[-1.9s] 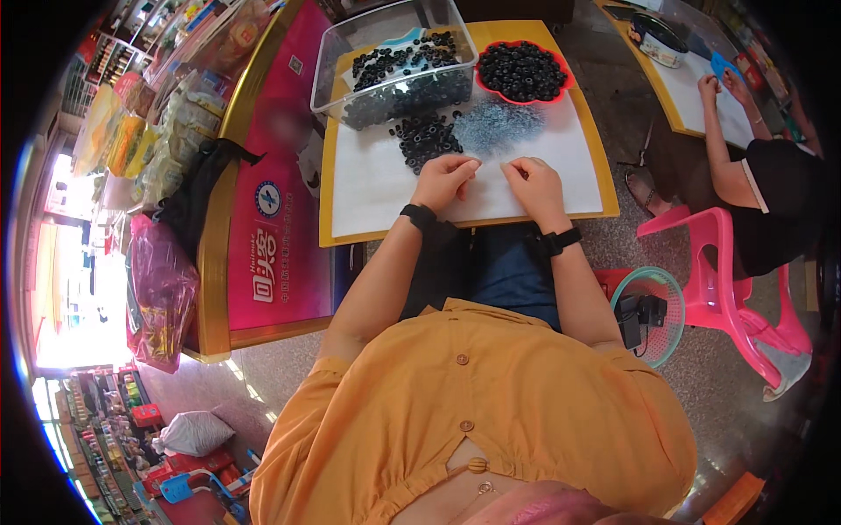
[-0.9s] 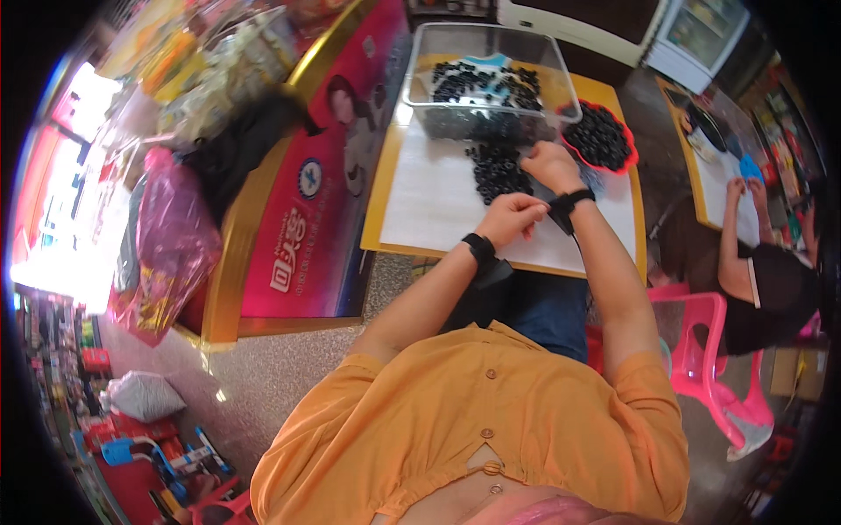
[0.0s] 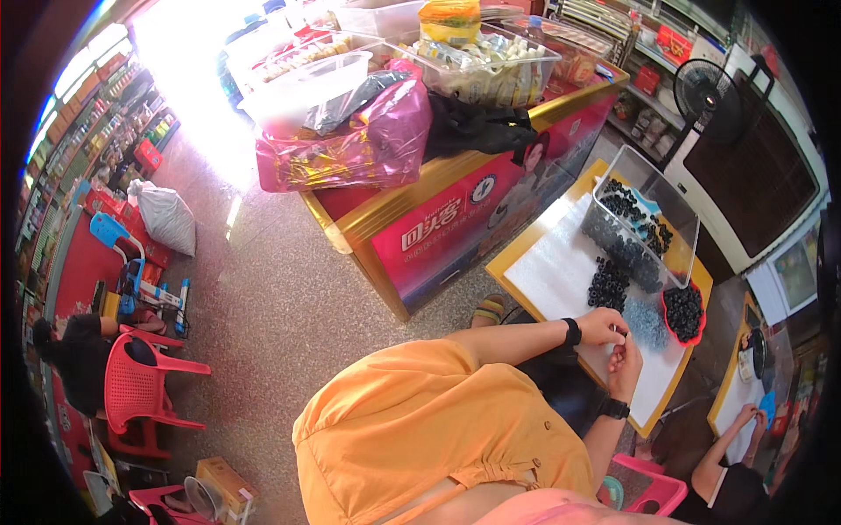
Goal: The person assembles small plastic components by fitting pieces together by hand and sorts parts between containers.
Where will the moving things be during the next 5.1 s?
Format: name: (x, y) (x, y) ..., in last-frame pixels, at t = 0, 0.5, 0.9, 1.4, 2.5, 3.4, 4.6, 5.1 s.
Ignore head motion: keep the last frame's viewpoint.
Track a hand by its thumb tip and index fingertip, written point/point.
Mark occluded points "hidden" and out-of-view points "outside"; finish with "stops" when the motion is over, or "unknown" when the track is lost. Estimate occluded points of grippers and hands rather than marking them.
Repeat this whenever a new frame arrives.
red scalloped bowl of black parts: (683, 312) (683, 312) (683, 312) (678, 307) (688, 403) (678, 403) (454, 68) (348, 77)
clear round plastic bowl: (313, 87) (313, 87) hidden hidden (744, 317) (688, 291) stops
left hand: (620, 341)/(624, 334) (624, 324)/(633, 307) (436, 93)/(443, 70) (283, 108)/(283, 94) (724, 331)/(721, 329) (676, 347)/(681, 337) (434, 190)/(427, 161) (438, 193)/(433, 167)
right hand: (631, 335)/(622, 340) (620, 334)/(617, 341) (615, 337)/(617, 330) (682, 339)/(678, 339) (679, 439)/(678, 441) (671, 451)/(671, 451) (522, 83)/(518, 89) (396, 74)/(394, 78)

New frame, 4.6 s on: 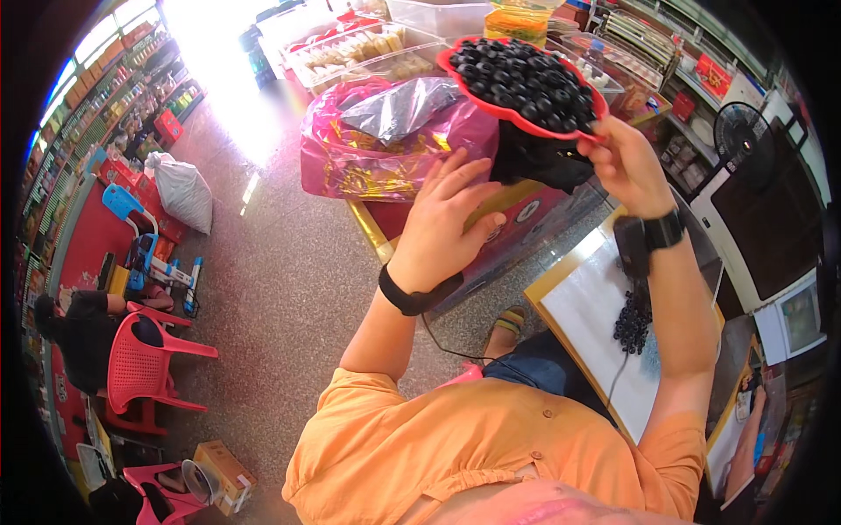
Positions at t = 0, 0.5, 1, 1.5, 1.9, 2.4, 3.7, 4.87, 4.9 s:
red scalloped bowl of black parts: (523, 87) (407, 76) (377, 38) (358, 41) (345, 37) (343, 38) hidden hidden hidden
left hand: (499, 220)/(496, 188) (501, 223)/(500, 195) (502, 238)/(504, 211) (504, 247)/(507, 217) (510, 254)/(510, 221) (505, 245)/(506, 216) (604, 348)/(617, 338) (608, 333)/(610, 330) (610, 328)/(612, 325)
right hand: (597, 121)/(592, 126) (466, 84)/(462, 88) (420, 38)/(417, 42) (386, 37)/(384, 39) (375, 30)/(372, 33) (372, 28)/(369, 32) (654, 400)/(659, 394) (649, 351)/(653, 342) (645, 352)/(647, 345)

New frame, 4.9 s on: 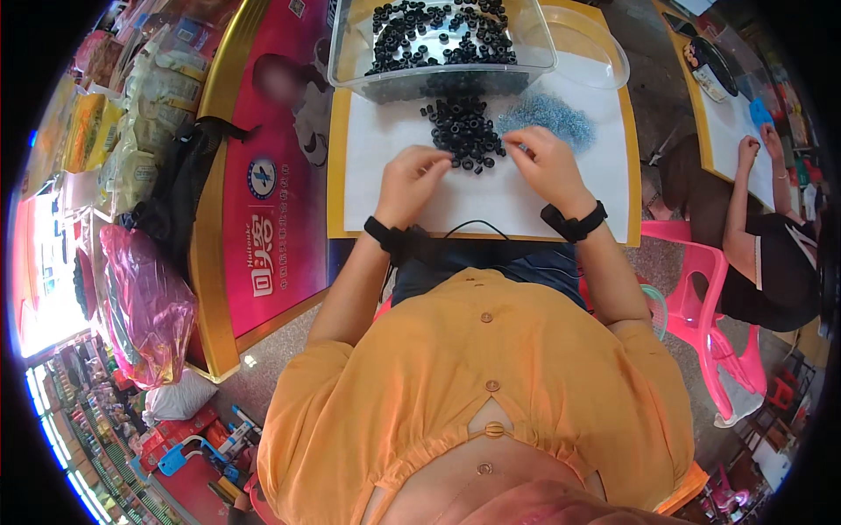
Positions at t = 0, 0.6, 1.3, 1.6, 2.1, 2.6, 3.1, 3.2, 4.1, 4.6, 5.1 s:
small black plastic ring: (489, 163) (489, 163) (489, 163) (513, 170) (501, 186) (494, 186) (497, 185) (504, 187) (493, 209) (472, 195) (464, 193)
left hand: (445, 165)/(446, 157) (474, 172)/(477, 164) (507, 180)/(512, 162) (509, 176)/(517, 163) (496, 193)/(502, 182) (492, 193)/(496, 180) (496, 195)/(499, 179) (504, 198)/(508, 181) (497, 221)/(501, 203) (473, 204)/(475, 191) (464, 202)/(466, 187)
right hand: (513, 147)/(508, 136) (517, 203)/(514, 196) (551, 175)/(549, 165) (563, 175)/(562, 168) (568, 172)/(566, 164) (572, 178)/(568, 169) (567, 174)/(566, 168) (546, 182)/(544, 175) (509, 213)/(503, 202) (492, 187)/(485, 180) (486, 174)/(480, 169)

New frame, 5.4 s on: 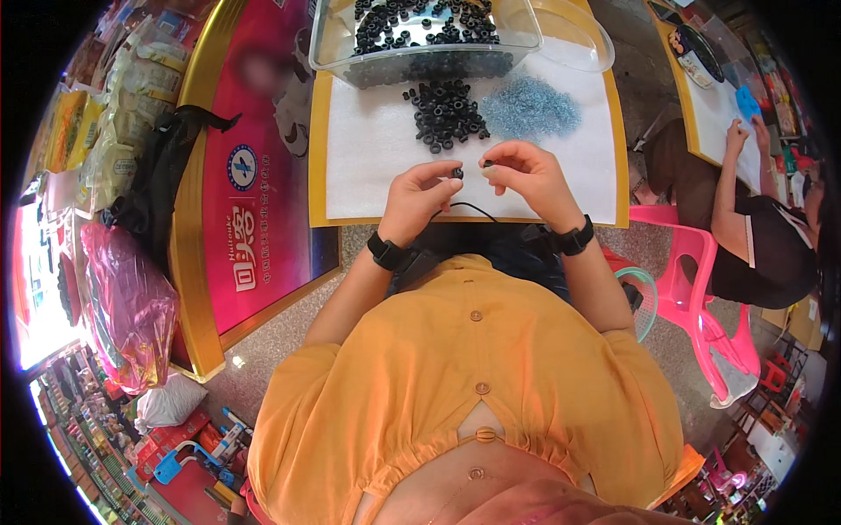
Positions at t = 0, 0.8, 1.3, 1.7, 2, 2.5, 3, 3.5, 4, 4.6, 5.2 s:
small black plastic ring: (457, 173) (542, 169) (539, 172) (534, 175) (538, 182) (538, 190) (553, 201) (552, 203) (546, 199) (555, 201) (574, 195)
small black plastic cap: (488, 164) (539, 177) (530, 171) (533, 176) (535, 178) (526, 178) (534, 186) (536, 189) (529, 185) (542, 188) (545, 177)
left hand: (457, 183)/(458, 166) (505, 188)/(511, 163) (513, 190)/(516, 162) (511, 191)/(518, 162) (515, 192)/(522, 164) (509, 188)/(520, 167) (518, 189)/(536, 169) (529, 198)/(538, 176) (524, 196)/(534, 176) (535, 199)/(552, 175) (541, 188)/(549, 167)
right hand: (490, 173)/(486, 163) (539, 182)/(534, 166) (531, 183)/(530, 163) (531, 187)/(533, 169) (534, 188)/(536, 172) (528, 189)/(528, 170) (546, 182)/(527, 166) (542, 180)/(515, 179) (536, 182)/(521, 187) (553, 181)/(527, 183) (559, 167)/(534, 168)

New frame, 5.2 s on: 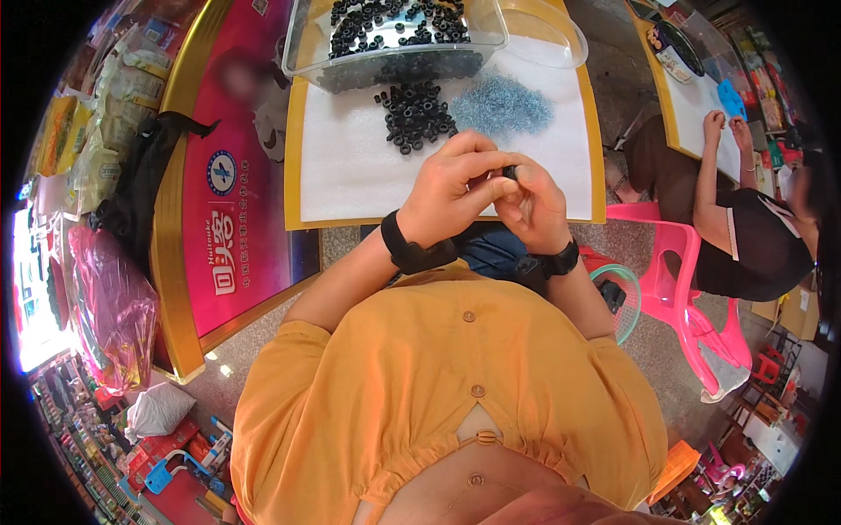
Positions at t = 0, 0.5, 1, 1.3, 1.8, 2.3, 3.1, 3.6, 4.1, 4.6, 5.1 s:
small black plastic ring: (509, 172) (560, 64) (570, 49) stops
small black plastic ring: hidden hidden hidden hidden hidden (419, 146) (465, 159) (448, 167) (453, 168) (440, 174) (426, 165)
left hand: (508, 183)/(515, 162) (447, 172)/(449, 164) (445, 177)/(449, 171) (446, 175)/(449, 169) (447, 178)/(450, 172) (442, 190)/(430, 205) (460, 174)/(464, 145) (450, 180)/(452, 165) (455, 180)/(457, 159) (440, 185)/(443, 166) (428, 174)/(428, 156)
right hand: (526, 162)/(501, 164) (554, 65)/(557, 69) (552, 83)/(547, 75) (551, 96)/(548, 88) (461, 137)/(456, 135) (428, 149)/(422, 142) (478, 154)/(461, 161) (524, 159)/(523, 149) (467, 170)/(464, 165) (450, 169)/(451, 170) (440, 143)/(438, 137)

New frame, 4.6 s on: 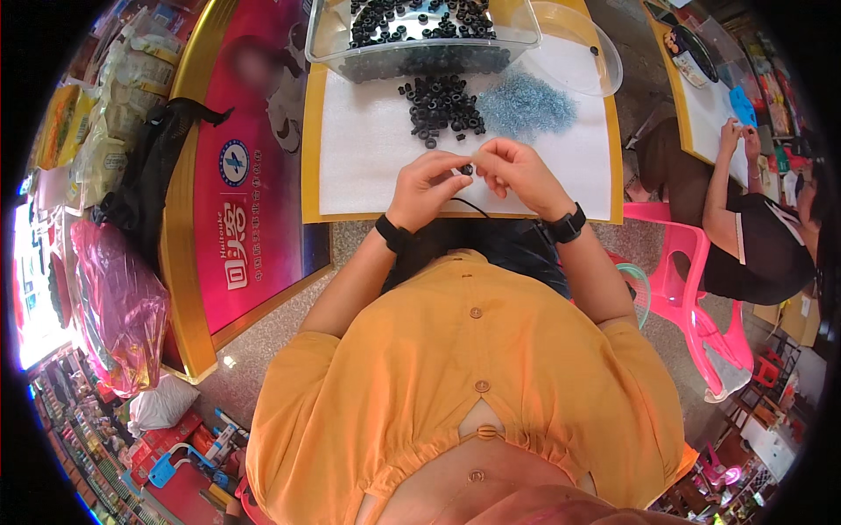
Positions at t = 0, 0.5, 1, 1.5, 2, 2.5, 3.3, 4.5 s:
small black plastic ring: (465, 169) (451, 159) (452, 158) (484, 158) (511, 160) (514, 163) (518, 167) (517, 157)
small black plastic cap: (460, 136) (457, 137) (517, 129) (545, 140) (533, 156) (530, 160) (526, 168) hidden
left hand: (465, 180)/(469, 161) (452, 169)/(453, 150) (455, 171)/(453, 152) (487, 173)/(488, 150) (510, 174)/(512, 146) (511, 177)/(518, 150) (514, 177)/(525, 155) (505, 167)/(510, 149)
right hand: (476, 164)/(477, 165) (464, 137)/(461, 130) (526, 125)/(503, 122) (556, 140)/(540, 129) (534, 164)/(531, 148) (529, 170)/(528, 153) (536, 161)/(524, 156) (535, 144)/(520, 155)

